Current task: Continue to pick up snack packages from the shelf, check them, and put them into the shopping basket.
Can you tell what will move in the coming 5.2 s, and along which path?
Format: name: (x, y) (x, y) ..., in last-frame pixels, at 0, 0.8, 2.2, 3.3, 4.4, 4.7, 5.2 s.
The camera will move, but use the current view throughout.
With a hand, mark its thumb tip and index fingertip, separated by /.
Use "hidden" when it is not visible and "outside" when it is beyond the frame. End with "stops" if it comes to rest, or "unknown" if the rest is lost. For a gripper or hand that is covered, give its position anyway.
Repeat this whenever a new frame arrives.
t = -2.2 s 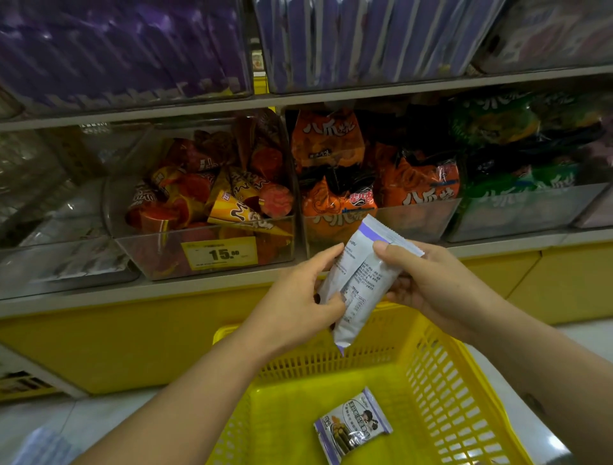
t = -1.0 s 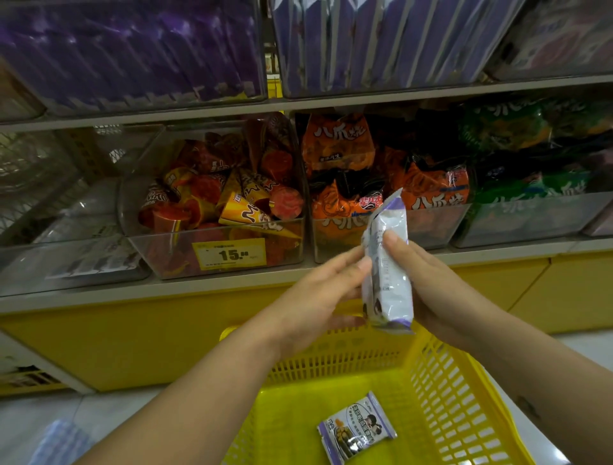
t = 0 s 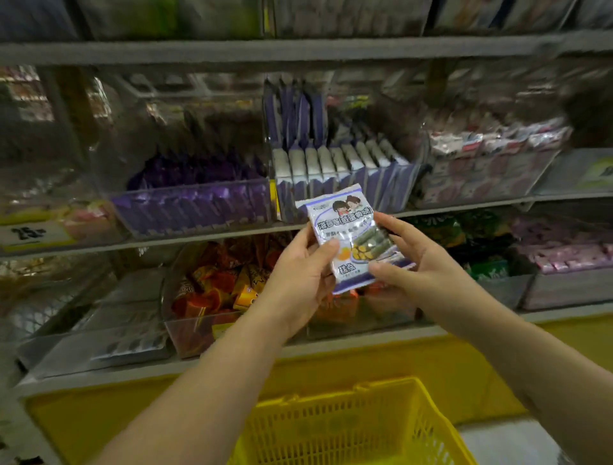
white and purple seaweed roll packet: (352, 238) (352, 110) hidden hidden hidden hidden hidden
white and purple seaweed roll packet: hidden hidden hidden (335, 131) (374, 104) (366, 116) (342, 316)
left hand: (336, 241)/(341, 220) (317, 115)/(333, 83) (308, 101)/(327, 84) (308, 101)/(326, 85) (312, 109)/(332, 81) (334, 99)/(322, 93) (347, 309)/(338, 284)
right hand: (364, 264)/(369, 212) (352, 109)/(346, 83) (325, 135)/(326, 141) (343, 139)/(341, 142) (399, 91)/(392, 99) (405, 136)/(387, 129) (352, 277)/(334, 282)

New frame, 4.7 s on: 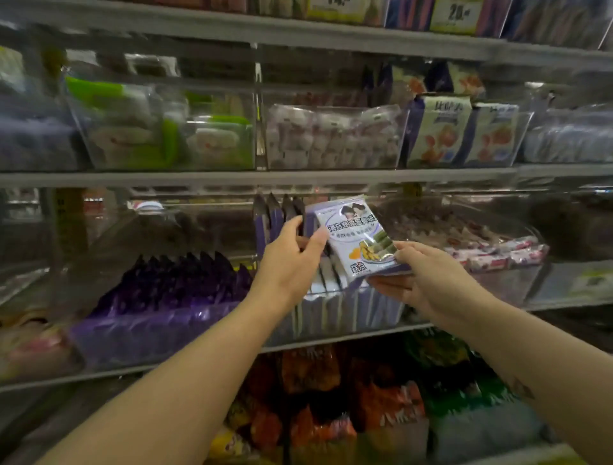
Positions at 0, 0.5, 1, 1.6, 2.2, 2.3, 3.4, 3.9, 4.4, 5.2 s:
white and purple seaweed roll packet: (354, 240) outside outside outside outside outside outside outside outside outside
left hand: (322, 226)/(311, 216) outside/(333, 433) outside outside outside outside outside outside/(298, 456) outside outside
right hand: (394, 259)/(375, 252) (350, 429)/(328, 427) outside outside outside outside outside outside/(331, 453) outside/(339, 454) (378, 458)/outside

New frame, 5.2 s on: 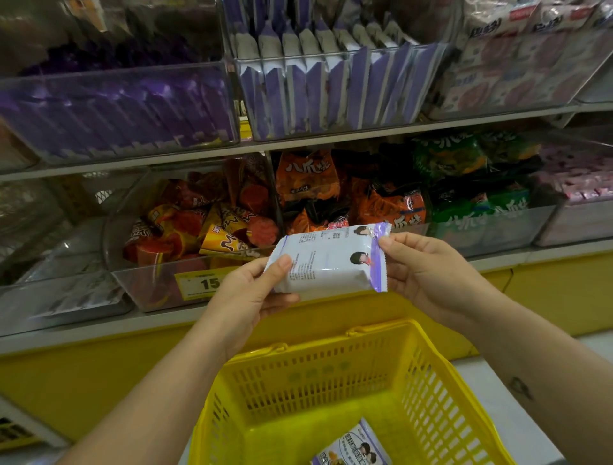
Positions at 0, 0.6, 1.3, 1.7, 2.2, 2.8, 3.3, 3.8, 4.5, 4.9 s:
white and purple seaweed roll packet: (329, 261) (328, 279) (328, 280) (324, 283) (307, 256) outside outside outside hidden hidden
left hand: (289, 262)/(297, 258) (294, 264)/(286, 242) (334, 299)/(286, 236) (300, 273)/(293, 245) (306, 256)/(300, 237) outside outside outside outside outside
right hand: (377, 240)/(369, 249) (355, 270)/(331, 265) (328, 274)/(307, 254) (326, 280)/(302, 255) (344, 251)/(341, 209) outside outside outside (328, 20)/(329, 32) outside

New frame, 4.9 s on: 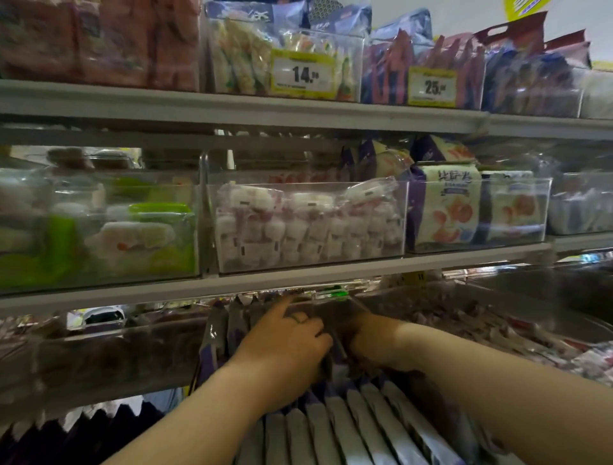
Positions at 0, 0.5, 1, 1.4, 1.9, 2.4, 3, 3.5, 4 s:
white and purple seaweed roll packet: hidden hidden (350, 338) (374, 341) outside hidden hidden hidden hidden
left hand: (318, 349)/(327, 333) (330, 351)/(351, 341) (326, 355)/(345, 345) (310, 359)/(346, 327) outside unknown
right hand: (349, 341)/(332, 337) (352, 375)/(349, 357) (347, 307)/(345, 299) (384, 300)/(386, 313) outside outside outside unknown

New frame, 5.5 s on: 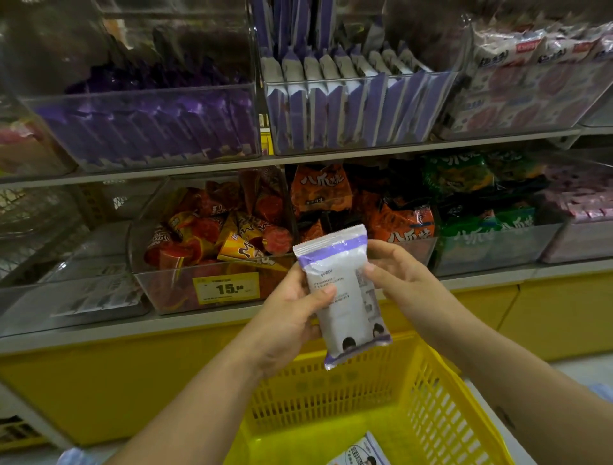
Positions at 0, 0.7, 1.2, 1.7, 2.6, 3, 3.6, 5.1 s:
white and purple seaweed roll packet: (342, 295) (342, 283) (337, 273) (341, 288) (338, 264) (335, 271) (336, 272) outside
left hand: (337, 289)/(338, 257) (322, 291)/(321, 264) (301, 270)/(304, 253) (312, 275)/(318, 273) (372, 305)/(312, 237) (359, 300)/(308, 243) (308, 269)/(318, 267) outside
right hand: (360, 262)/(358, 240) (354, 301)/(352, 258) (380, 263)/(372, 254) (378, 267)/(366, 275) (350, 271)/(332, 254) (343, 291)/(323, 263) (354, 293)/(325, 267) outside

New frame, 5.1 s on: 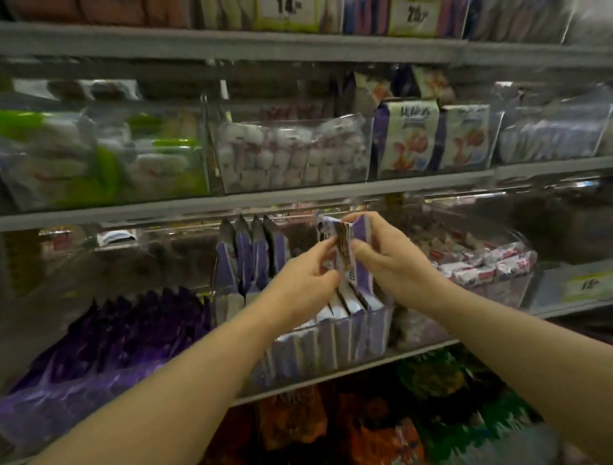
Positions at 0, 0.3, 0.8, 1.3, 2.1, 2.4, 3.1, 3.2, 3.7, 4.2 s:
white and purple seaweed roll packet: (348, 254) (329, 239) (311, 257) hidden hidden hidden hidden hidden hidden hidden
white and purple seaweed roll packet: hidden hidden hidden hidden hidden (327, 251) (339, 239) (344, 238) (344, 254) outside
left hand: (343, 274)/(352, 236) (313, 248)/(328, 231) (291, 238)/(302, 229) (286, 233)/(292, 234) (305, 265)/(331, 252) (302, 265)/(330, 251) (300, 267)/(330, 253) (299, 266)/(331, 250) (319, 252)/(334, 283) outside
right hand: (348, 240)/(340, 232) (325, 226)/(321, 225) (304, 247)/(301, 229) (311, 266)/(314, 270) (334, 243)/(333, 241) (337, 271)/(341, 264) (344, 218)/(343, 218) (352, 215)/(348, 217) (392, 240)/(399, 250) outside

